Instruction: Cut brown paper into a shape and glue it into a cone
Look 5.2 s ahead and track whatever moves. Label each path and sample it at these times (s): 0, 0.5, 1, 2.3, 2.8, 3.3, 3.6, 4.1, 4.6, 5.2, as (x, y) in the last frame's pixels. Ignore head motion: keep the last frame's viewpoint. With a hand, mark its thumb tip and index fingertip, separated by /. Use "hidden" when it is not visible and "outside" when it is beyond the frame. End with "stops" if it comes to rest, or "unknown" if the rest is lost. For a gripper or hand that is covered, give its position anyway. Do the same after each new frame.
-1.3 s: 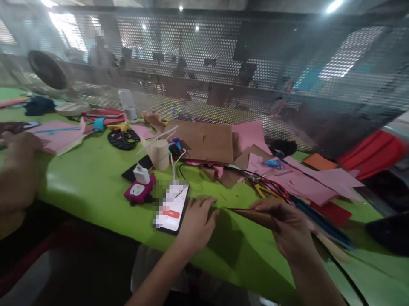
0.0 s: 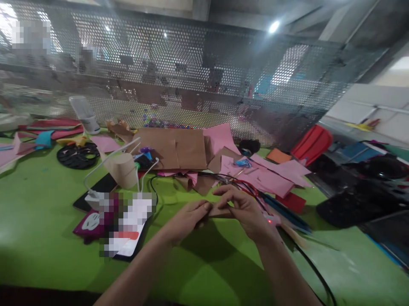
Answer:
brown paper cone: (219, 212) (210, 206) (211, 205) (211, 206) (204, 204) (208, 218) (206, 217) (205, 229) (206, 233) (207, 221)
pink hot glue gun: (271, 221) (271, 221) (271, 221) (271, 221) (271, 221) (271, 221) (271, 221) (292, 230) (306, 247) (246, 228)
left hand: (213, 204)/(209, 218) (207, 200)/(210, 207) (207, 201)/(212, 204) (203, 203)/(207, 205) (195, 195)/(194, 204) (200, 201)/(198, 202) (199, 201)/(196, 201) (200, 209)/(200, 213) (201, 213)/(201, 217) (198, 205)/(200, 208)
right hand: (218, 205)/(219, 206) (215, 203)/(218, 207) (218, 199)/(219, 204) (218, 199)/(224, 206) (205, 217)/(204, 214) (217, 199)/(218, 207) (274, 223)/(277, 226) (289, 245)/(289, 233) (294, 250)/(282, 238) (251, 231)/(242, 241)

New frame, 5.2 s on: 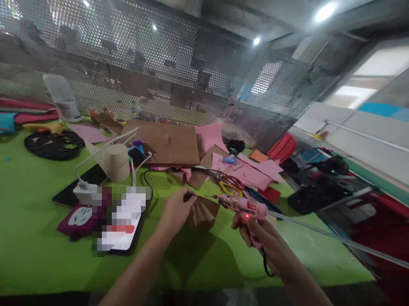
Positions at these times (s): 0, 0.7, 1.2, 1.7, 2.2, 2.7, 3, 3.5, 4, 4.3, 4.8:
pink hot glue gun: (248, 211) (231, 209) (228, 209) (226, 209) stops
right hand: (246, 216)/(236, 227) (230, 217)/(229, 229) (227, 217)/(227, 230) (225, 216)/(228, 230) (225, 219)/(229, 232) (229, 219)/(223, 224) (228, 218)/(222, 224) (227, 217)/(224, 229) (226, 217)/(226, 230) (228, 222)/(223, 228) (229, 220)/(224, 227)

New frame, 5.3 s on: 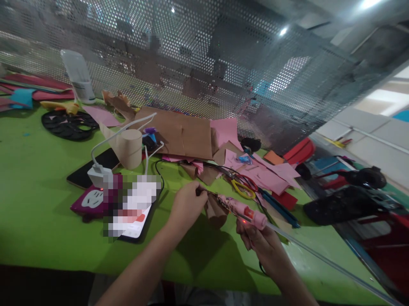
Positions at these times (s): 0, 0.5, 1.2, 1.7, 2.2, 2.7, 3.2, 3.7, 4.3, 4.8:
pink hot glue gun: (246, 214) (246, 214) (244, 213) (249, 214) (248, 215) (248, 215) (250, 215) (250, 214) (249, 215) (256, 216)
left hand: (203, 193)/(207, 196) (204, 193)/(207, 196) (206, 193)/(211, 195) (205, 193)/(210, 195) (204, 193)/(209, 196) (205, 193)/(207, 197) (205, 194)/(207, 197) (205, 193)/(207, 197) (206, 193)/(208, 197) (201, 192)/(201, 182)
right hand: (244, 222)/(240, 233) (244, 222)/(241, 235) (242, 221)/(239, 233) (247, 222)/(237, 228) (246, 222)/(239, 233) (246, 222)/(242, 237) (250, 222)/(239, 226) (249, 221)/(242, 233) (247, 223)/(241, 236) (258, 222)/(241, 222)

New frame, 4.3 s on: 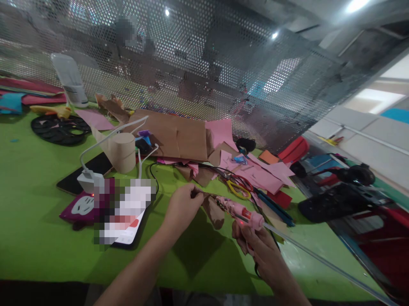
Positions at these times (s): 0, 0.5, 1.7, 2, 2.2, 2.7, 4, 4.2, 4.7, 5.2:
brown paper cone: (214, 212) (208, 215) (231, 218) (231, 218) (231, 218) (231, 218) (227, 217) (232, 223) (233, 212) (218, 209)
pink hot glue gun: (243, 215) (250, 216) (271, 219) (269, 217) (268, 217) (265, 217) (279, 219) (258, 201) (262, 205) (267, 210)
left hand: (201, 195)/(203, 199) (195, 193)/(195, 184) (278, 241)/(277, 246) (277, 241)/(272, 238) (275, 240)/(270, 236) (271, 240)/(270, 242) (214, 216)/(207, 207) (213, 218)/(208, 209) (224, 204)/(226, 205) (208, 198)/(210, 203)
right hand: (241, 224)/(236, 237) (251, 223)/(236, 223) (313, 242)/(312, 238) (305, 238)/(304, 236) (304, 237)/(304, 236) (300, 236)/(298, 235) (266, 225)/(257, 219) (238, 211)/(243, 204) unknown

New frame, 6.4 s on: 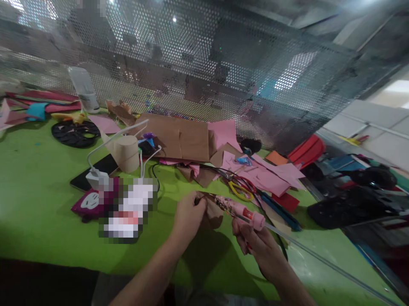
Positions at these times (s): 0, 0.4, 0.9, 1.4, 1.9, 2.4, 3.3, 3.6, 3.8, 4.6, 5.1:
right hand: (239, 222)/(235, 235) (240, 223)/(235, 235) (241, 223)/(233, 229) (241, 223)/(236, 233) (241, 224)/(238, 236) (241, 225)/(234, 233) (243, 224)/(234, 233) (248, 224)/(237, 232) (245, 222)/(238, 237) stops

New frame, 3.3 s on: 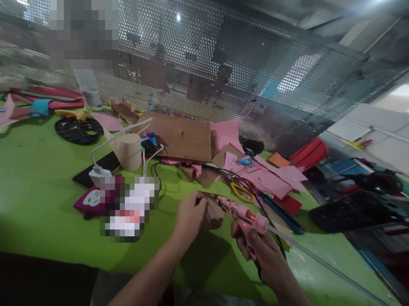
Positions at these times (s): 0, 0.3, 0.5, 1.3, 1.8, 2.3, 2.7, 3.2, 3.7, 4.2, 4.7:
pink hot glue gun: (247, 218) (248, 218) (248, 219) (248, 217) (247, 217) (248, 217) (252, 216) (254, 215) (260, 214) (264, 215) (256, 218)
left hand: (204, 200)/(205, 206) (203, 200)/(205, 206) (203, 199)/(206, 206) (203, 200)/(205, 206) (203, 200)/(205, 206) (203, 199)/(205, 205) (203, 200)/(205, 206) (203, 199)/(205, 207) (201, 200)/(203, 207) (203, 201)/(203, 208) (213, 204)/(213, 197)
right hand: (245, 225)/(236, 235) (250, 227)/(239, 234) (248, 224)/(240, 239) (247, 224)/(239, 238) (247, 223)/(237, 233) (249, 224)/(236, 230) (251, 221)/(241, 235) (258, 217)/(242, 234) (268, 213)/(253, 236) (274, 214)/(258, 239) (267, 222)/(243, 218)

